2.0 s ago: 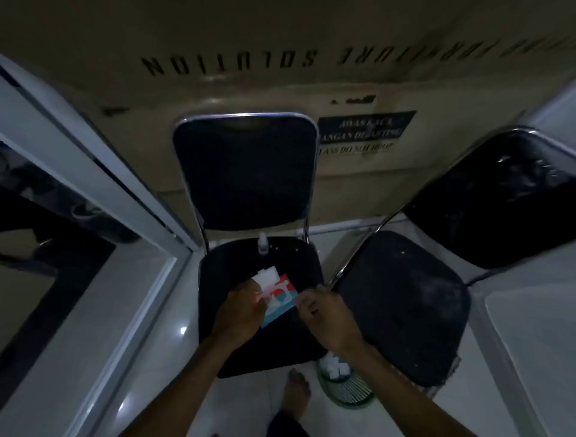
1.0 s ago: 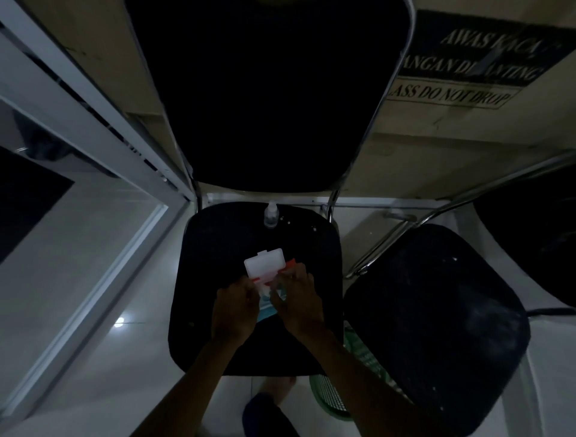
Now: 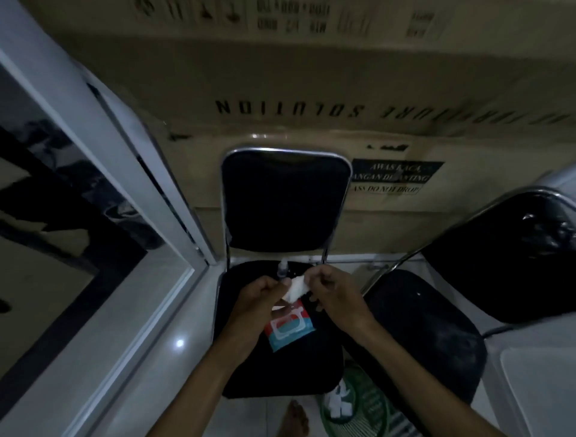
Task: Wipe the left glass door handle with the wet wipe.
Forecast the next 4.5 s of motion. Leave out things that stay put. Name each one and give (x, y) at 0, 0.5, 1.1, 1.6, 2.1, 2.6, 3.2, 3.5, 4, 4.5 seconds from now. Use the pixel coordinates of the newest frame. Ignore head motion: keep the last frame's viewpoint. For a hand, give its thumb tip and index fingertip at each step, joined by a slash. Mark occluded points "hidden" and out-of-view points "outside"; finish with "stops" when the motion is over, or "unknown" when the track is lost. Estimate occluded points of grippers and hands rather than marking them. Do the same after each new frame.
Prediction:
white wet wipe: (296, 288) (114, 160) hidden hidden hidden hidden hidden hidden hidden hidden
left hand: (287, 283)/(288, 295) (90, 136)/(97, 165) unknown
right hand: (311, 279)/(305, 285) (202, 119)/(244, 155) unknown

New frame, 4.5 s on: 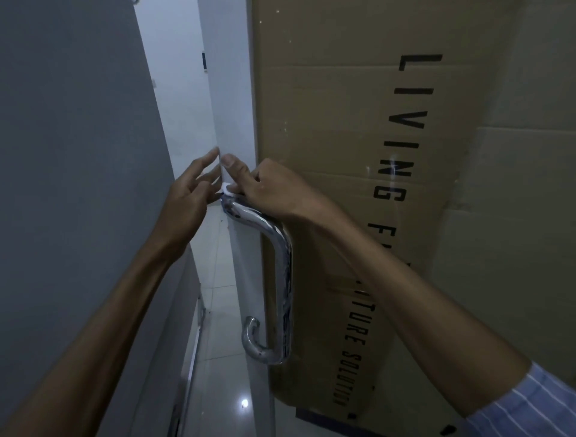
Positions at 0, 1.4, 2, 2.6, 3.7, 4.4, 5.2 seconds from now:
white wet wipe: (229, 189) (226, 230) (235, 231) (212, 209) (219, 210) (223, 221) hidden
cardboard-covered glass door with chrome handle: (414, 225) (428, 234) (432, 238) (426, 235) stops
left hand: (211, 173)/(217, 147) (199, 215)/(226, 202) (190, 216)/(210, 192) (177, 212)/(197, 196) (186, 213)/(206, 205) (183, 220)/(211, 203) (180, 218)/(205, 196)
right hand: (223, 156)/(253, 211) (236, 204)/(265, 253) (250, 198)/(275, 261) (213, 178)/(235, 228) (222, 180)/(261, 227) (225, 232)/(225, 218) (200, 211)/(216, 232)

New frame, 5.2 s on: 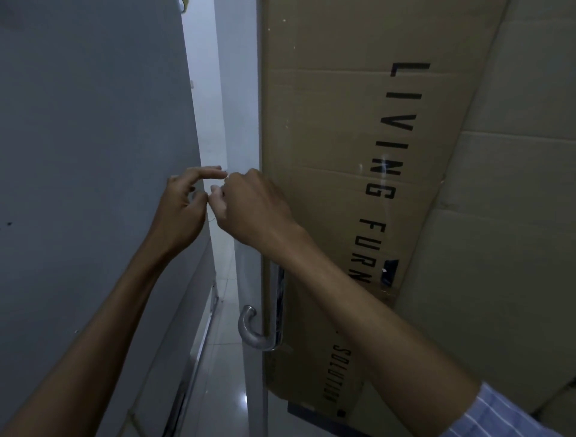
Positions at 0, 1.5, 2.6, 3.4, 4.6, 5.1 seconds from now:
white wet wipe: hidden (258, 199) (252, 203) (273, 208) (287, 215) (285, 228)
left hand: (202, 191)/(223, 174) (223, 215)/(252, 178) (219, 215)/(252, 174) (224, 216)/(255, 176) (230, 220)/(256, 176) (231, 221)/(256, 176)
right hand: (218, 184)/(230, 202) (271, 213)/(266, 189) (264, 218)/(257, 193) (278, 229)/(277, 197) (292, 239)/(296, 211) (289, 250)/(292, 220)

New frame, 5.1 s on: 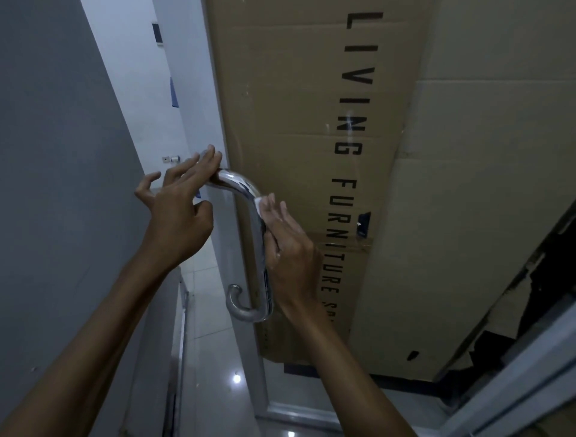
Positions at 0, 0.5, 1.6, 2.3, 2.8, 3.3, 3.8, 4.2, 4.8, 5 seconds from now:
white wet wipe: (261, 205) (254, 200) (255, 203) (260, 216) (269, 219) (269, 230) (261, 206) (264, 220) (268, 244) (271, 257)
left hand: (200, 208)/(219, 154) (199, 209)/(217, 154) (210, 192)/(219, 154) (215, 180)/(216, 152) stops
right hand: (269, 227)/(267, 196) (261, 220)/(255, 194) (267, 221)/(256, 199) (272, 234)/(263, 210) (279, 237)/(273, 210) (279, 249)/(272, 221) (268, 228)/(265, 202) (272, 242)/(264, 218) (276, 262)/(270, 238) (272, 275)/(272, 249)

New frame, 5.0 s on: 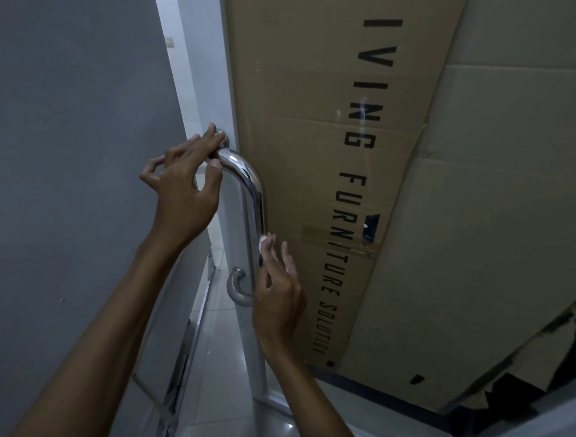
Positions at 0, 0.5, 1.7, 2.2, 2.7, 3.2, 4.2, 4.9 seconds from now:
white wet wipe: (265, 243) (264, 253) (260, 262) (267, 257) (268, 266) (267, 274) (269, 284) (266, 292)
right hand: (264, 262)/(266, 235) (261, 270)/(266, 246) (260, 282)/(263, 259) (263, 276)/(272, 254) (263, 284)/(271, 263) (262, 290)/(272, 269) (262, 295)/(268, 277) (260, 302)/(266, 285)

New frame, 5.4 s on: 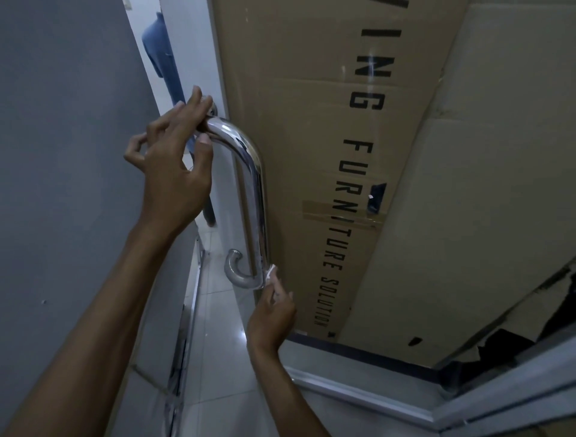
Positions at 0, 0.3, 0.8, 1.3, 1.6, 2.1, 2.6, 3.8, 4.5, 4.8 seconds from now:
white wet wipe: (271, 273) (267, 282) (268, 285) (264, 287) (268, 269) (267, 255) (267, 262) (223, 121) (202, 121) (264, 189)
left hand: (201, 137)/(202, 98) (201, 138)/(201, 97) (202, 139)/(202, 97) (202, 139)/(202, 97) (203, 140)/(201, 97) (204, 139)/(201, 98) (203, 139)/(201, 98) (200, 140)/(202, 96) (186, 160)/(188, 115) (201, 184)/(203, 138)
right hand: (269, 283)/(273, 268) (269, 285)/(271, 274) (276, 285)/(271, 276) (271, 285)/(268, 279) (277, 266)/(271, 264) (275, 254)/(270, 251) (273, 258)/(266, 255) (234, 126)/(228, 107) (227, 135)/(214, 106) (272, 192)/(268, 179)

